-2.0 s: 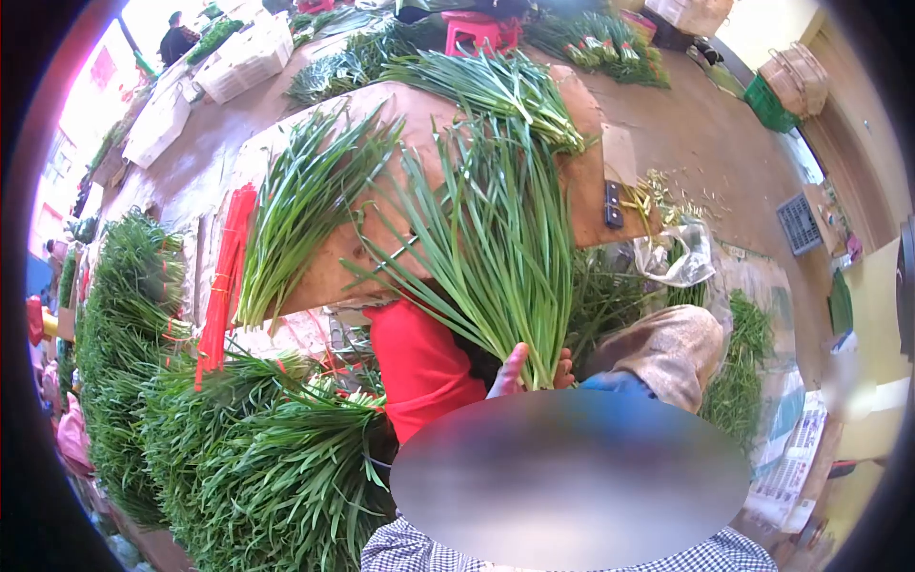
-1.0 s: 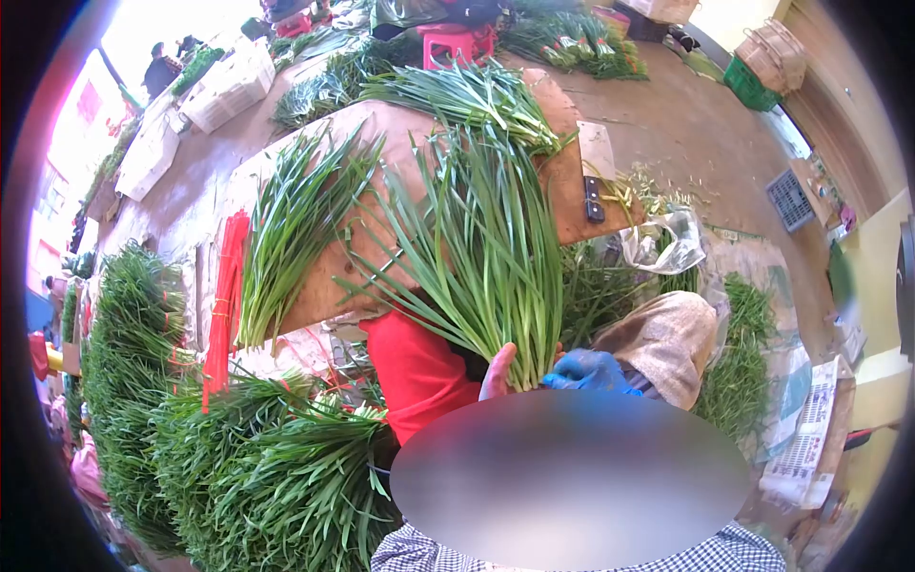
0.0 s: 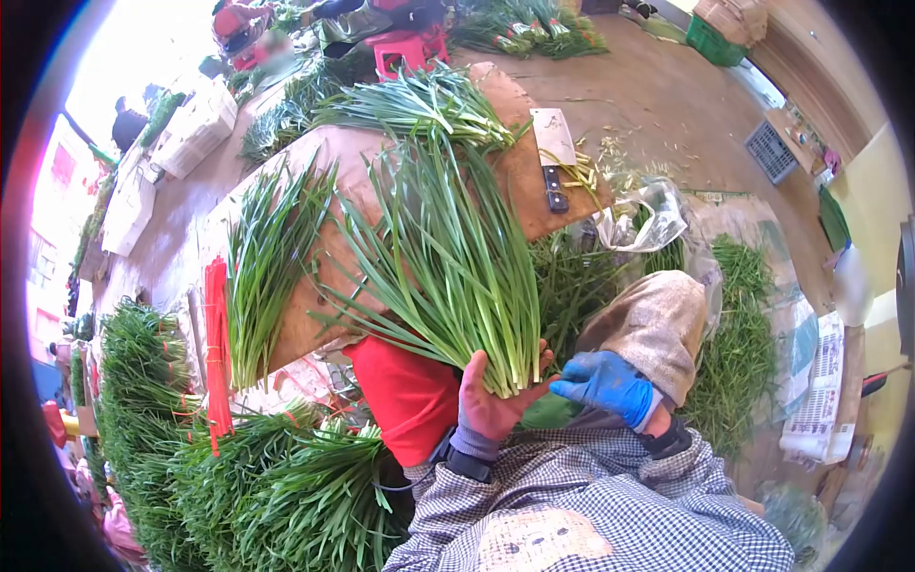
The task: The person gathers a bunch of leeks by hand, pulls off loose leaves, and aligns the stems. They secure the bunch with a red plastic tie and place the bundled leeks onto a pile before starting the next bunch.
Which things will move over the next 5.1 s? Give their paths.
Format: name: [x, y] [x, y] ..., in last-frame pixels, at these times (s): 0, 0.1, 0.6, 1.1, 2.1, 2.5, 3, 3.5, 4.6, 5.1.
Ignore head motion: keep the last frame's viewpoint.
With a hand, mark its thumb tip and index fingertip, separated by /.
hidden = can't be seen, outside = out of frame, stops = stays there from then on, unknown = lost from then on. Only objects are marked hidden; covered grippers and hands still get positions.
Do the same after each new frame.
bunch of green leeks: [460, 272] [458, 273] [443, 263] [442, 262] [530, 254] [555, 234] [644, 187] [645, 181] [600, 180] [566, 173]
left hand: [477, 351]/[524, 334] [478, 352]/[522, 335] [508, 365]/[524, 346] [515, 367]/[518, 353] [546, 389]/[512, 350] [537, 394]/[497, 334] [423, 226]/[384, 208] [595, 383]/[583, 347] [353, 394]/[350, 400] [351, 383]/[343, 388]
right hand: [560, 391]/[570, 387] [542, 382]/[552, 378] [544, 374]/[551, 371] [510, 325]/[520, 315] [513, 359]/[511, 328] [529, 358]/[526, 326] [614, 298]/[611, 271] [626, 282]/[620, 258] [591, 277]/[602, 248] [574, 276]/[584, 259]

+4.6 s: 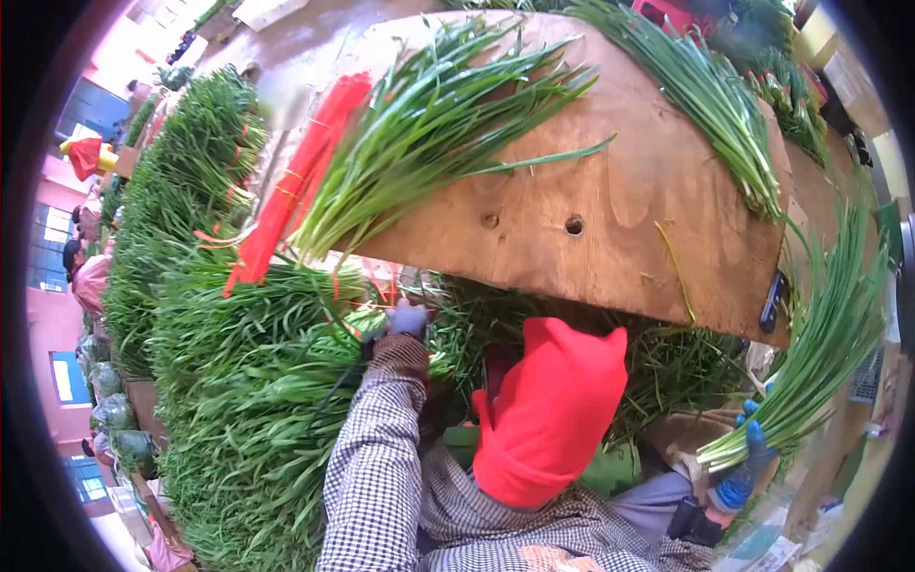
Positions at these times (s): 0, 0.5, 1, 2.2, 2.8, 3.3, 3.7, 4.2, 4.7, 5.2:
bunch of green leeks: [822, 350] [813, 319] [818, 337] [830, 366] hidden [659, 532] hidden [817, 187] [792, 256] [741, 241]
red plastic tie: hidden hidden [413, 337] [647, 186] [652, 182] [652, 182] [650, 169] [681, 109] [658, 163] [635, 157]
left hand: [419, 306]/[410, 307] [422, 290]/[409, 287] [432, 388]/[438, 370] [639, 246]/[638, 201] [768, 495]/[772, 366] [376, 319]/[443, 214] [285, 68]/[400, 21] [725, 212]/[739, 158] [721, 228]/[715, 140] [582, 232]/[612, 155]
right hand: [755, 424]/[771, 396] [739, 402]/[750, 387] [753, 430]/[769, 398] [770, 440]/[784, 413] [735, 447]/[787, 394] [636, 469]/[700, 369] [640, 285]/[647, 239] [627, 274]/[621, 264] [604, 300]/[614, 283] [603, 301]/[624, 284]

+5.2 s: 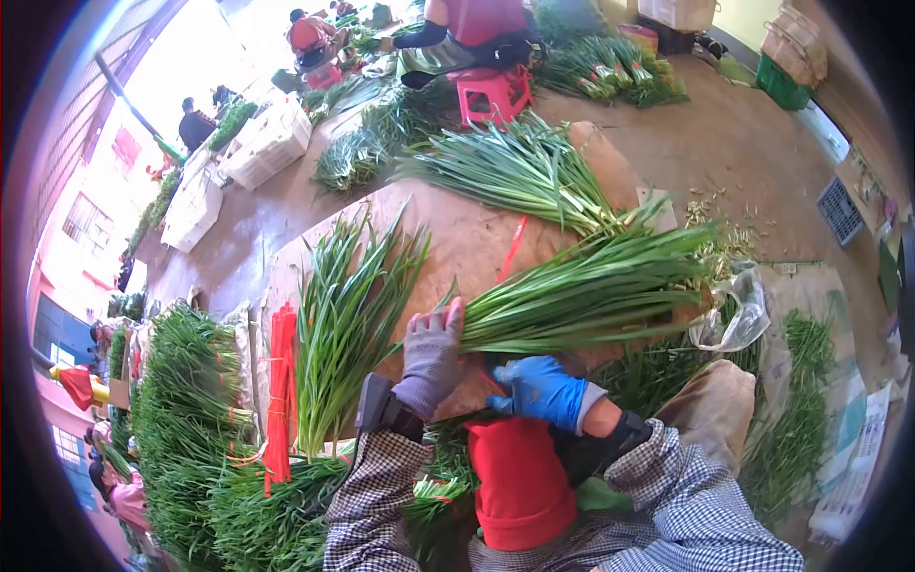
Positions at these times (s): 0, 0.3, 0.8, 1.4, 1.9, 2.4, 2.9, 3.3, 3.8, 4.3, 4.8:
bunch of green leeks: [579, 293] [548, 296] [533, 300] [523, 300] [528, 300] [527, 302] [522, 305] [521, 304] [525, 306] [518, 312] [512, 312]
bunch of green leeks: [347, 315] [347, 315] [347, 315] [347, 315] [347, 315] [347, 315] [347, 315] [347, 315] [347, 315] [347, 315] [338, 332]
left hand: [467, 361]/[455, 301] [443, 372]/[419, 313] [403, 346]/[400, 328] [421, 360]/[396, 332] [415, 329]/[401, 313] [386, 337]/[380, 317] [424, 374]/[411, 343] [425, 366]/[410, 335] [402, 365]/[394, 341] [378, 451]/[331, 410] [346, 439]/[289, 401]
right hand: [495, 404]/[508, 382] [495, 398]/[503, 376] [503, 393]/[502, 373] [475, 330]/[460, 296] [479, 330]/[463, 296] [480, 328]/[463, 296] [480, 332]/[463, 300] [479, 330]/[464, 298] [481, 332]/[463, 301] [479, 337]/[459, 310] [486, 345]/[467, 322]

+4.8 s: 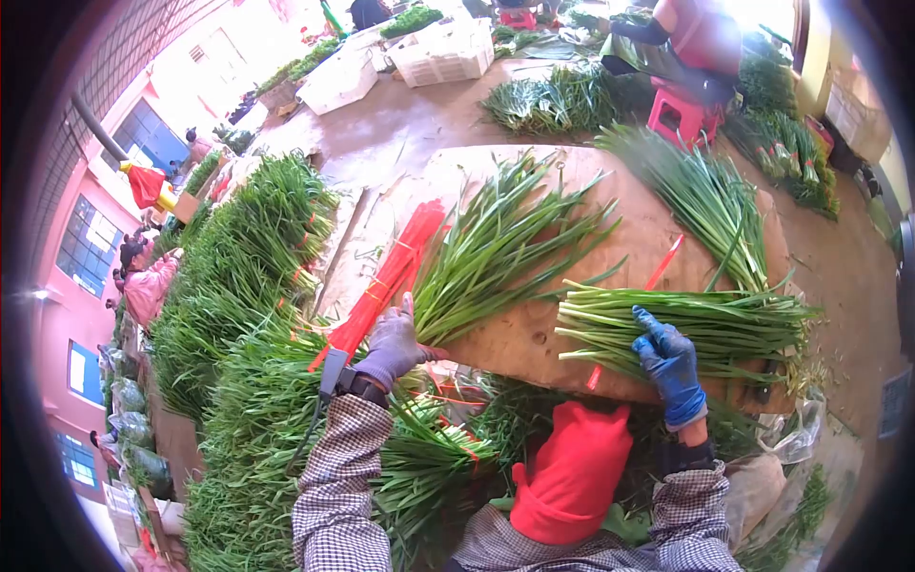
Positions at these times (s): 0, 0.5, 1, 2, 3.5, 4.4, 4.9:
bunch of green leeks: [679, 326] [676, 324] [681, 327] [734, 353] stops
bunch of green leeks: [493, 255] [497, 250] [490, 242] [537, 255] [551, 271] [509, 212] [593, 184]
left hand: [446, 360]/[403, 294] [431, 326]/[421, 307] [431, 316]/[431, 309] [502, 364]/[501, 345] [494, 318]/[525, 306] [482, 278]/[484, 233] [587, 253]/[584, 224]
right hand: [643, 342]/[641, 313] [643, 340]/[640, 316] [642, 342]/[640, 317] [521, 377]/[532, 339] [523, 395]/[533, 346] [490, 282]/[499, 253] [535, 304]/[548, 279]

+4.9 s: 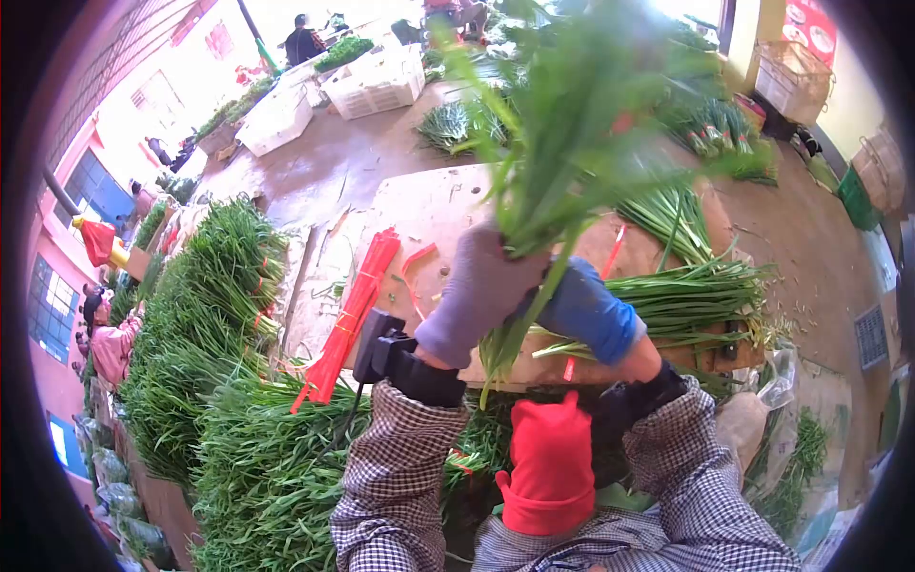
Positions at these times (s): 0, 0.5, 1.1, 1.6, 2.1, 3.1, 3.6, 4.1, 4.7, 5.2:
bunch of green leeks: [543, 193] [658, 303] [645, 308] stops
left hand: [549, 252]/[542, 228] [665, 314]/[664, 300] [681, 332]/[669, 268] [558, 322]/[535, 318] [477, 329]/[471, 335] [530, 328]/[527, 318] [539, 334]/[537, 322] [560, 326]/[538, 326] [475, 327]/[471, 322] [529, 300]/[522, 305]
right hand: [508, 305]/[515, 282] [632, 389]/[633, 388] [633, 354]/[631, 347] [624, 355]/[626, 356] stops

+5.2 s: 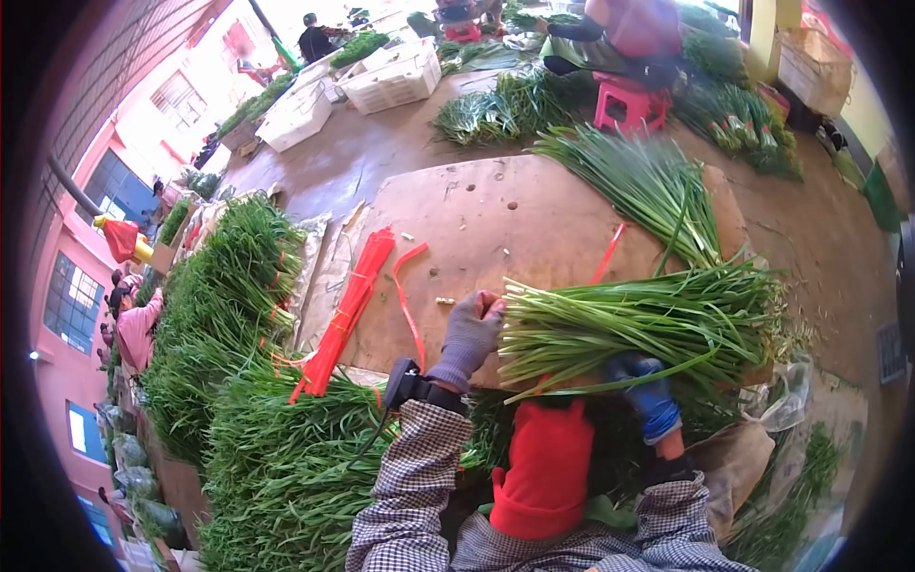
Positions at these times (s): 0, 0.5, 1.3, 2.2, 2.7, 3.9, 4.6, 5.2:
left hand: [507, 305]/[501, 310] [512, 283]/[506, 254] [520, 310]/[529, 294] [493, 276]/[498, 270] [498, 308]/[495, 318] [550, 379]/[533, 307] [560, 375]/[560, 309] [559, 375]/[564, 317]
right hand: [610, 369]/[613, 370] [611, 367]/[612, 369] [612, 370]/[611, 370] [606, 375]/[608, 368] [608, 373]/[609, 368] [610, 366]/[609, 362] [636, 383]/[631, 390] [576, 298]/[573, 276]

